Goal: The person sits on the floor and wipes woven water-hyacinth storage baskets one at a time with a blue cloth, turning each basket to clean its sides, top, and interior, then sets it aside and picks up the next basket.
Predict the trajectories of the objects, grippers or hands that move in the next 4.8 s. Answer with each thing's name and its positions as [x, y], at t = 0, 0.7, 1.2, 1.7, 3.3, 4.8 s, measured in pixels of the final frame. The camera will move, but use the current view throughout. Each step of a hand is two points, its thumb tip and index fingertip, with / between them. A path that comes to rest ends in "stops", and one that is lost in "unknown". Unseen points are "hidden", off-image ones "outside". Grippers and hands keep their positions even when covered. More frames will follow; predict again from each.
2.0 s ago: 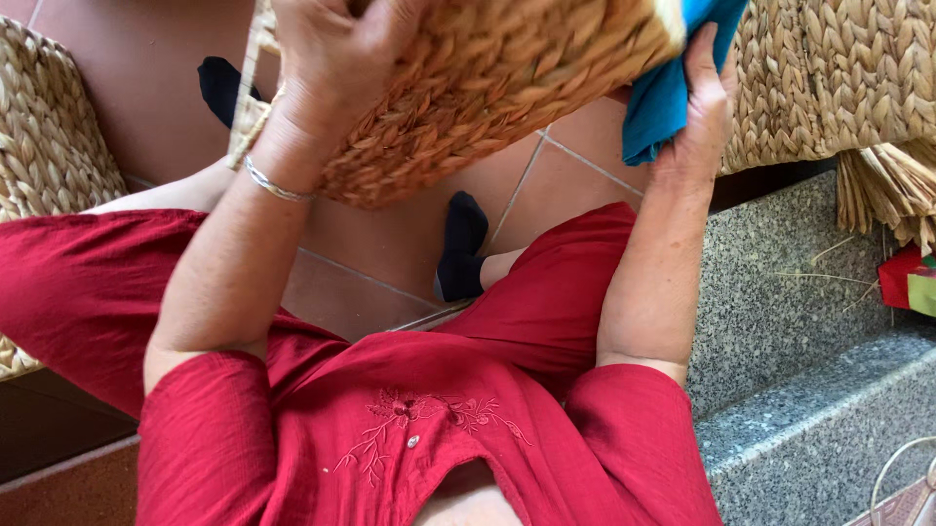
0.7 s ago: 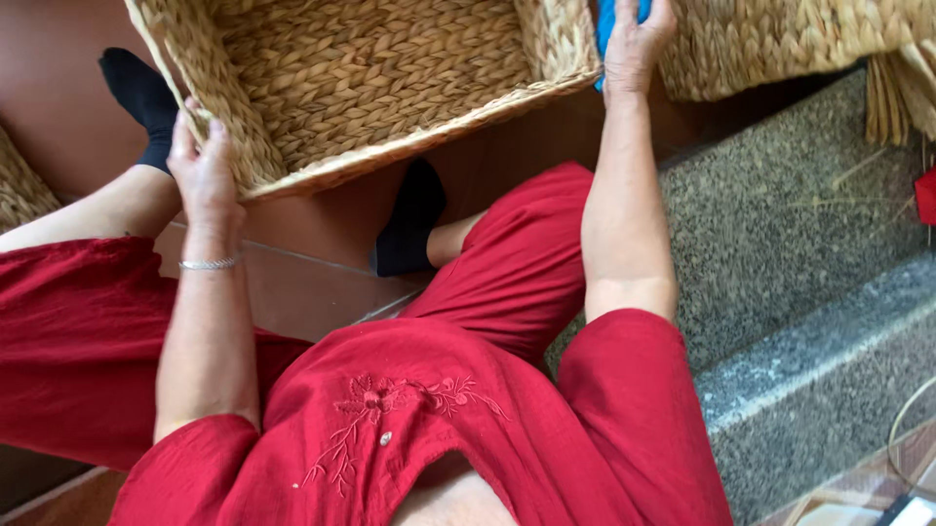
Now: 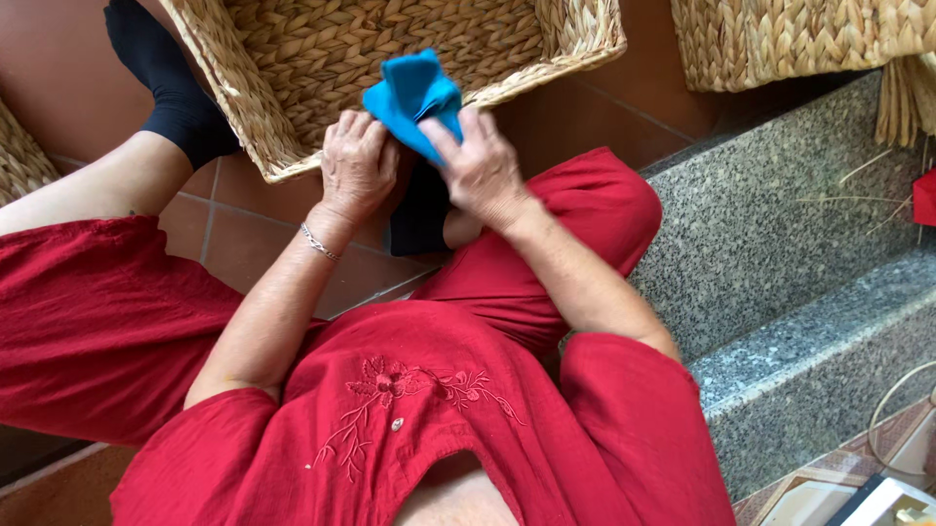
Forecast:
blue cloth: [414, 99] [484, 44] [319, 136] [582, 40] outside outside
woven water-hyacinth basket: [395, 56] [386, 60] [410, 46] [410, 74] outside [376, 29]
left hand: [392, 133]/[392, 121] [439, 107]/[430, 101] [237, 106]/[197, 74] [234, 108]/[242, 86] [242, 120]/[259, 94] [234, 137]/[252, 115]
right hand: [459, 133]/[439, 108] [504, 92]/[506, 56] [363, 185]/[341, 144] [563, 80]/[584, 31] outside outside

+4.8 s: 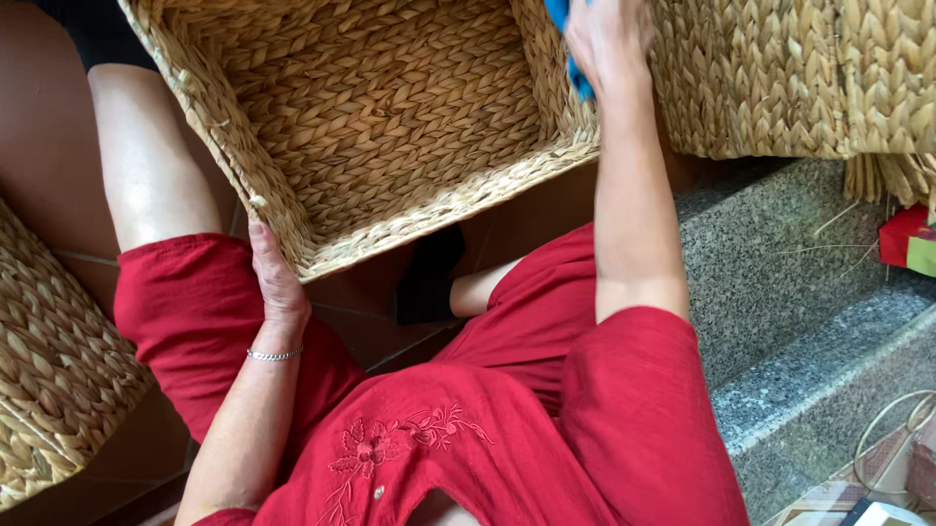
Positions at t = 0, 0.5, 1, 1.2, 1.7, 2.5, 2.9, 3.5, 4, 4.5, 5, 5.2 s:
blue cloth: [567, 37] [487, 139] [535, 122] [506, 122] [507, 130] [543, 145] [546, 144] [517, 126] [494, 123] [510, 123] [458, 153] [580, 113]
woven water-hyacinth basket: [380, 110] [395, 117] [400, 126] [401, 125] [396, 134] [382, 143] [381, 141] [370, 127] [366, 120] [360, 79] [359, 88] [350, 76]
left hand: [250, 222]/[262, 192] [247, 193]/[250, 165] [246, 186]/[257, 155] [241, 186]/[254, 155] [335, 194]/[328, 181] [397, 140]/[394, 155] [449, 179]/[450, 158] [413, 193]/[410, 188] [394, 183]/[392, 176] [370, 180]/[362, 172] [334, 251]/[317, 242] [351, 234]/[326, 235]
right hand: outside [491, 175]/[502, 161] [550, 148]/[558, 123] [511, 160]/[520, 140] [518, 125]/[516, 113] [552, 123]/[555, 106] [555, 131]/[560, 110] [521, 147]/[535, 125] [492, 142]/[504, 117] [508, 145]/[528, 121] [472, 201]/[465, 187] [569, 138]/[590, 114]

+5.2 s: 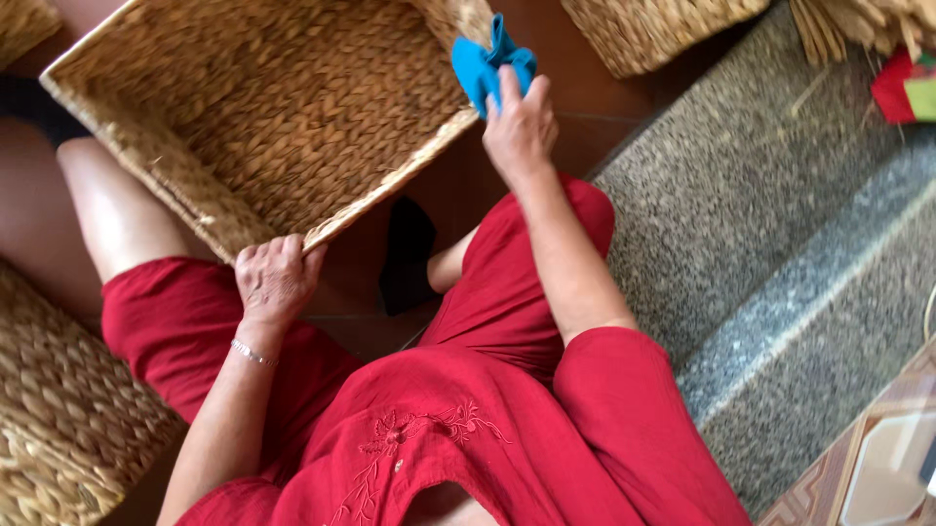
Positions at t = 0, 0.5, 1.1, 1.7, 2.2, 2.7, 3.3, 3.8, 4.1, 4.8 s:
blue cloth: [491, 69] [374, 147] [534, 63] [530, 75] [521, 54] [523, 40] [501, 21] [290, 187] [486, 31] [445, 80]
woven water-hyacinth basket: [278, 105] [295, 111] [295, 133] [299, 138] [295, 125] [316, 117] [316, 105] [336, 95] [328, 82] [321, 94]
left hand: [323, 248]/[299, 254] [329, 238]/[300, 247] [417, 147]/[414, 136] [468, 115]/[464, 118] [469, 124]/[463, 129] [477, 133]/[465, 118] [392, 192]/[378, 150] [228, 192]/[195, 179] [236, 182]/[198, 166] [314, 219]/[267, 186]
right hand: [491, 96]/[501, 65] [400, 177]/[391, 170] [533, 49]/[547, 27] [527, 66]/[542, 46] [519, 62]/[536, 38] [522, 55]/[535, 32] [491, 73]/[499, 32] [346, 209]/[313, 196] [494, 61]/[489, 33] [484, 114]/[457, 88]

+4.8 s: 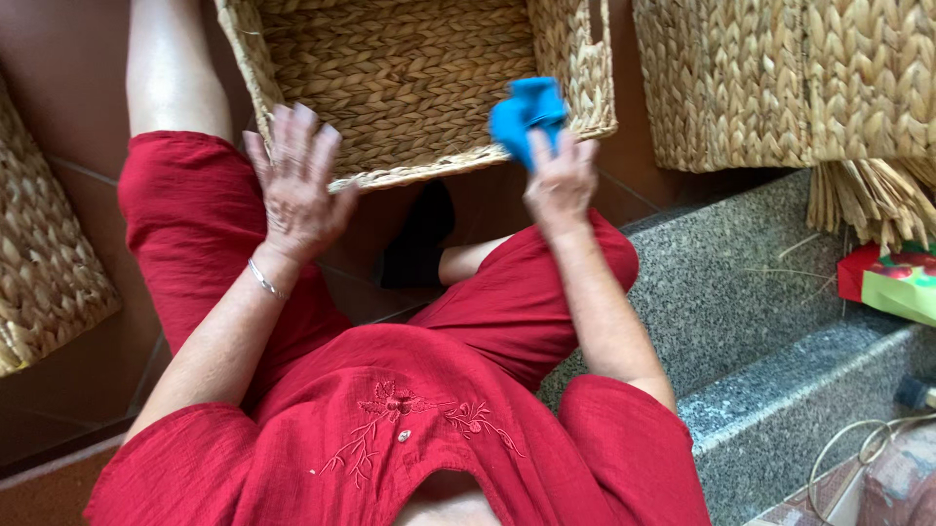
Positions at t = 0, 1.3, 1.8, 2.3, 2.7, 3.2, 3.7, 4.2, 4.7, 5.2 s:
blue cloth: [528, 117] [414, 97] [568, 17] [574, 46] [578, 67] [448, 49] [531, 26] [98, 24] [543, 27] [454, 69]
woven water-hyacinth basket: [417, 76] [365, 94] [345, 85] [326, 110] [318, 118] [328, 105] [312, 100] [350, 100] [305, 102] [306, 100]
left hand: [350, 183]/[325, 135] [197, 61]/[203, 78] [126, 25]/[129, 40] [113, 25]/[123, 49] outside [100, 113]/[96, 82] [129, 133]/[115, 113] [120, 119]/[169, 127] [124, 122]/[167, 112] [104, 123]/[159, 105]
right hand: [547, 161]/[536, 129] [451, 146]/[442, 118] outside unknown

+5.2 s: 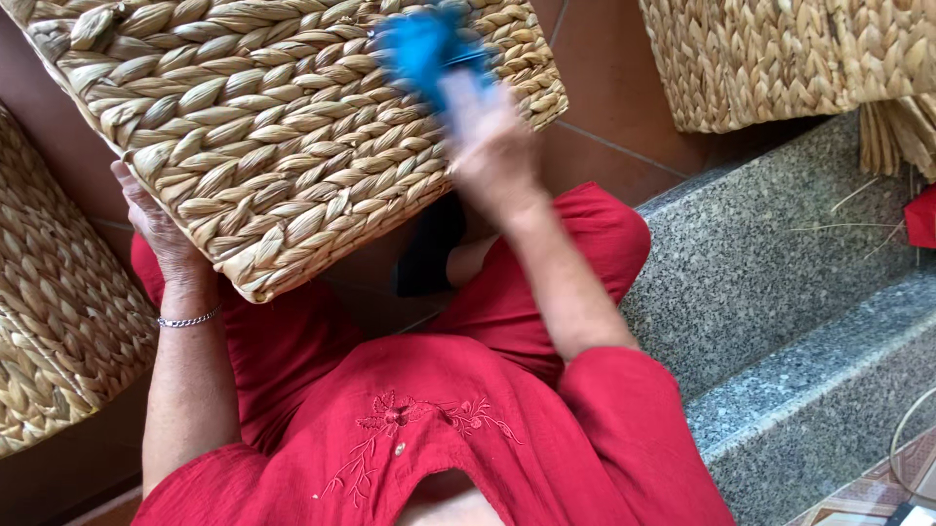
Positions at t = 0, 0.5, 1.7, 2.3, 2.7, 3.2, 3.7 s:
blue cloth: [434, 58] [214, 183] outside [361, 82] [424, 52] [356, 119] [272, 202]
left hand: [114, 173]/[164, 146] [108, 172]/[161, 144] [112, 167]/[159, 151] [119, 170]/[167, 151] [106, 166]/[151, 143] [110, 167]/[158, 149] [99, 163]/[150, 130]
right hand: [454, 124]/[455, 82] [313, 250]/[286, 202] outside [408, 154]/[397, 107] [434, 136]/[428, 90] outside [349, 260]/[317, 213]

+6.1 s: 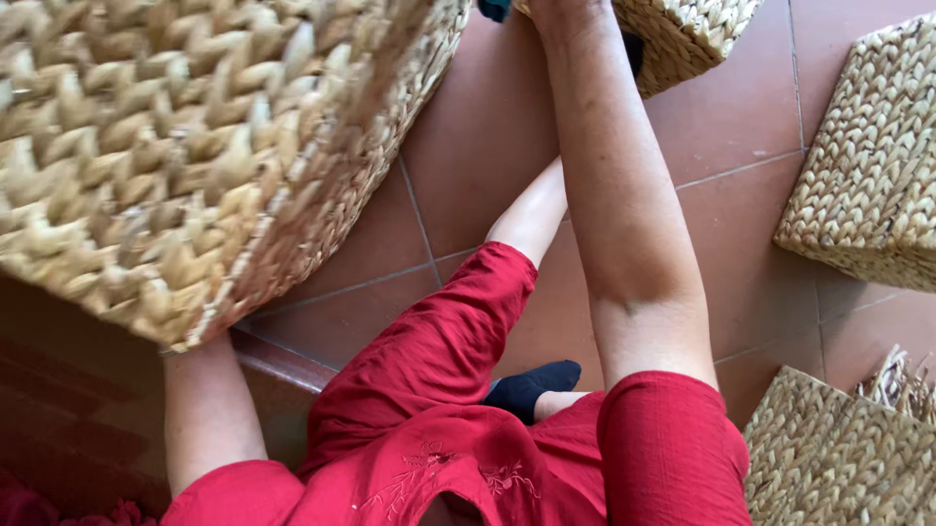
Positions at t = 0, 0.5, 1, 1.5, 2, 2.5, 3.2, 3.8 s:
blue cloth: hidden hidden [635, 111] [703, 250] [675, 332] [666, 340] [796, 280] [726, 403]
woven water-hyacinth basket: [205, 146] [212, 155] [213, 117] [272, 98] stops
woven water-hyacinth basket: [684, 35] [684, 35] [684, 35] [684, 35] [684, 35] [676, 71] [931, 357] outside
left hand: [129, 207]/[148, 199] [130, 205]/[142, 200] [130, 224]/[135, 219] [315, 209]/[317, 209] [533, 28]/[539, 48] [541, 9]/[548, 9] [620, 75]/[621, 82] [756, 212]/[744, 189]

